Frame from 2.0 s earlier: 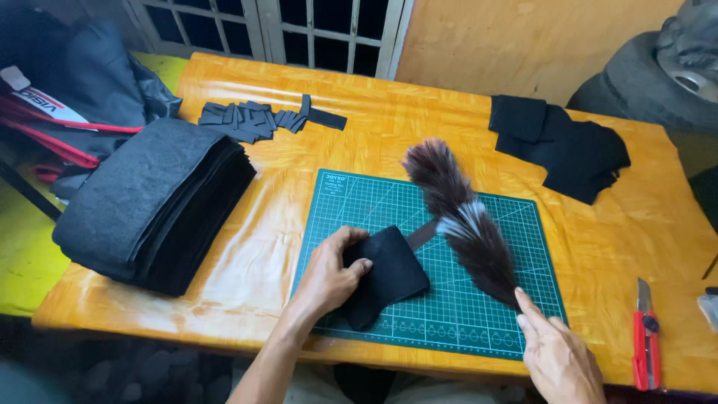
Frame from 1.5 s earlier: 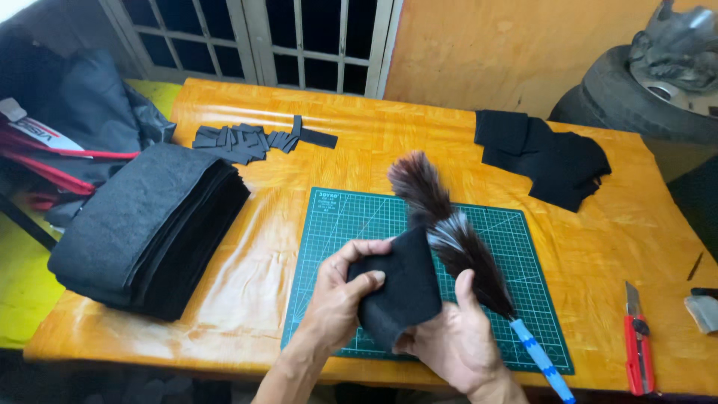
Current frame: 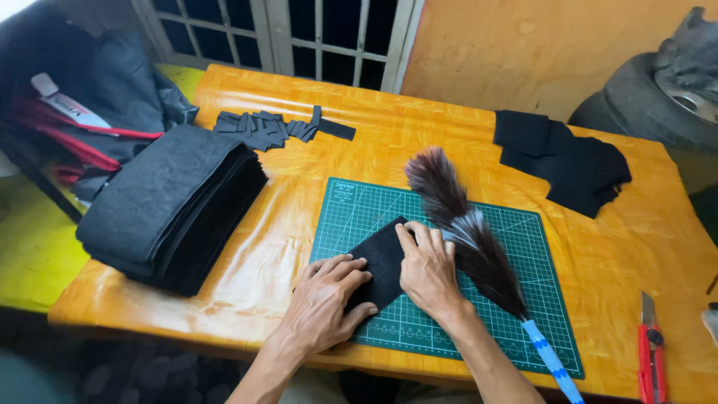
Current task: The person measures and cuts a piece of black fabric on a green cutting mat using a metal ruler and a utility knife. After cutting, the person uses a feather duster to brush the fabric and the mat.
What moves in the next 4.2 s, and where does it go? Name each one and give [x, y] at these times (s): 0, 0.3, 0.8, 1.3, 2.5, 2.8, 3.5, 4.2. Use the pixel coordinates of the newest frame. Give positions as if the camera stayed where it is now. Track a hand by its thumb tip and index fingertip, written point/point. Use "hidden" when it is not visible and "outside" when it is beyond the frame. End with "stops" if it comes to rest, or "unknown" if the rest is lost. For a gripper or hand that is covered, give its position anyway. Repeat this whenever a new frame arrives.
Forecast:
black fabric piece: [376, 267] [381, 264] [369, 293] [374, 261] [403, 263] [420, 274] [408, 280] [415, 268]
feather duster with blue handle: [471, 236] [464, 233] [417, 288] [381, 306] [424, 190] [416, 178] [418, 197] [442, 171]
left hand: [376, 309]/[370, 278] [371, 308]/[367, 278] [359, 296]/[357, 286] [357, 298]/[354, 285] [364, 247]/[331, 202] [386, 296]/[376, 233] [356, 266]/[345, 262] [360, 277]/[362, 274]
right hand: [409, 255]/[398, 227] [495, 287]/[509, 258] [501, 347]/[462, 301] [476, 352]/[438, 301] [454, 263]/[445, 237] [458, 233]/[461, 218] [460, 267]/[448, 221] [458, 237]/[472, 232]

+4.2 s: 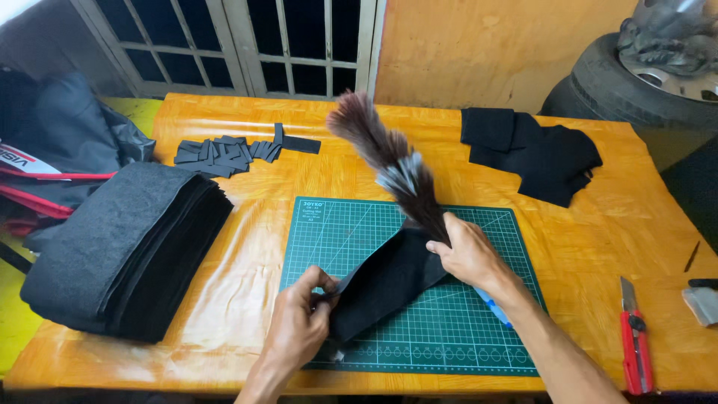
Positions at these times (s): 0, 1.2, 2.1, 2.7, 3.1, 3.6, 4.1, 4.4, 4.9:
black fabric piece: [385, 283] [388, 273] [402, 314] [402, 301] [391, 314] [390, 289] [380, 297] [386, 284] [394, 249]
feather duster with blue handle: [404, 180] [479, 243] [362, 196] [443, 202] [408, 208] [394, 191] [393, 236] [456, 243] [502, 203]
left hand: [328, 301]/[329, 297] [334, 311]/[339, 300] [375, 255]/[359, 225] [375, 314]/[378, 302] [349, 325]/[349, 317] [350, 306]/[370, 268] [346, 310]/[366, 300] [349, 309]/[376, 286] [368, 286]/[372, 263]
right hand: [428, 245]/[441, 237] [517, 334]/[484, 283] [400, 270]/[401, 266] [442, 261]/[466, 258] [432, 291]/[431, 272] [430, 248]/[438, 241] [464, 310]/[429, 277] [508, 320]/[475, 279] [525, 287]/[532, 251]

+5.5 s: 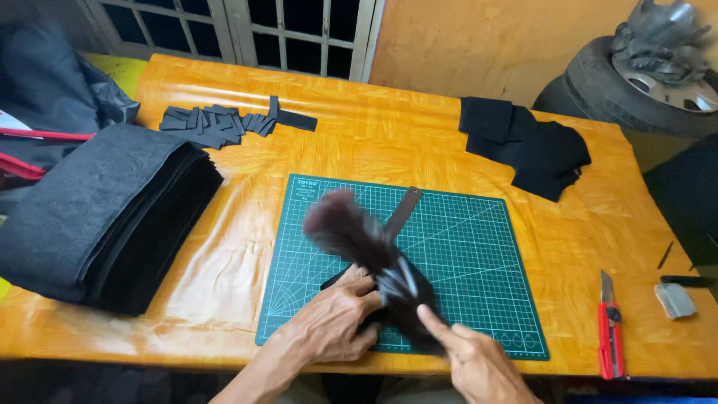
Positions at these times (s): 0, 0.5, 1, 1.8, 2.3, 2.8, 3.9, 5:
black fabric piece: [387, 305] [396, 275] [410, 267] [416, 226] [366, 247] [371, 233] [371, 243] [384, 284]
feather duster with blue handle: [387, 275] [406, 303] [489, 243] [505, 228] [409, 241] [371, 248] [416, 248] [549, 252]
left hand: [368, 325]/[380, 303] [382, 309]/[387, 281] [390, 315]/[405, 268] [395, 252]/[383, 238] [365, 273]/[355, 278] [361, 267]/[359, 271] [375, 262]/[358, 265] [365, 324]/[356, 312]
right hand: [460, 342]/[428, 304] [491, 357]/[462, 309] [512, 331]/[494, 284] [542, 310]/[542, 275] [479, 303]/[442, 262] [433, 309]/[404, 276] [484, 297]/[463, 252] [568, 328]/[575, 296]

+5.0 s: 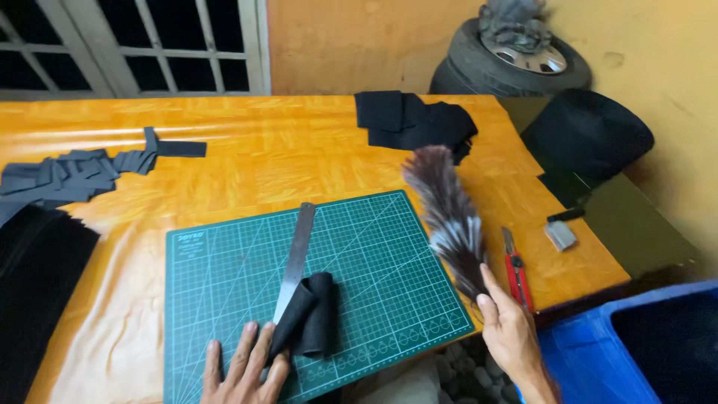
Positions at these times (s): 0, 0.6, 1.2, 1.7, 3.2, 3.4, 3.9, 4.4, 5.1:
black fabric piece: [306, 318] [289, 258] [258, 285] [298, 315] [311, 325] [323, 322] [306, 323] [301, 322] [305, 316]
feather duster with blue handle: [454, 233] [392, 311] [421, 310] [562, 217] [340, 181] [309, 243] [428, 223] [430, 304] [510, 228]
green cutting mat: [309, 292] [347, 242] [333, 247] [320, 293] [320, 301] stops
metal ruler: [293, 269] [336, 200] [309, 216] [293, 264] [304, 270] stops
left hand: [295, 369]/[284, 358] [288, 347]/[280, 304] [263, 372]/[256, 326] [299, 398]/[283, 355] outside/[284, 369] outside/[297, 364] [329, 402]/[293, 358] [323, 397]/[288, 358] [329, 398]/[291, 349]
right hand: [485, 299]/[484, 268] [452, 377]/[425, 332] [451, 368]/[445, 304] [577, 292]/[572, 252] [378, 240]/[349, 206] [391, 266]/[352, 243] [488, 288]/[457, 251] [523, 362]/[481, 314] [526, 299]/[549, 301]

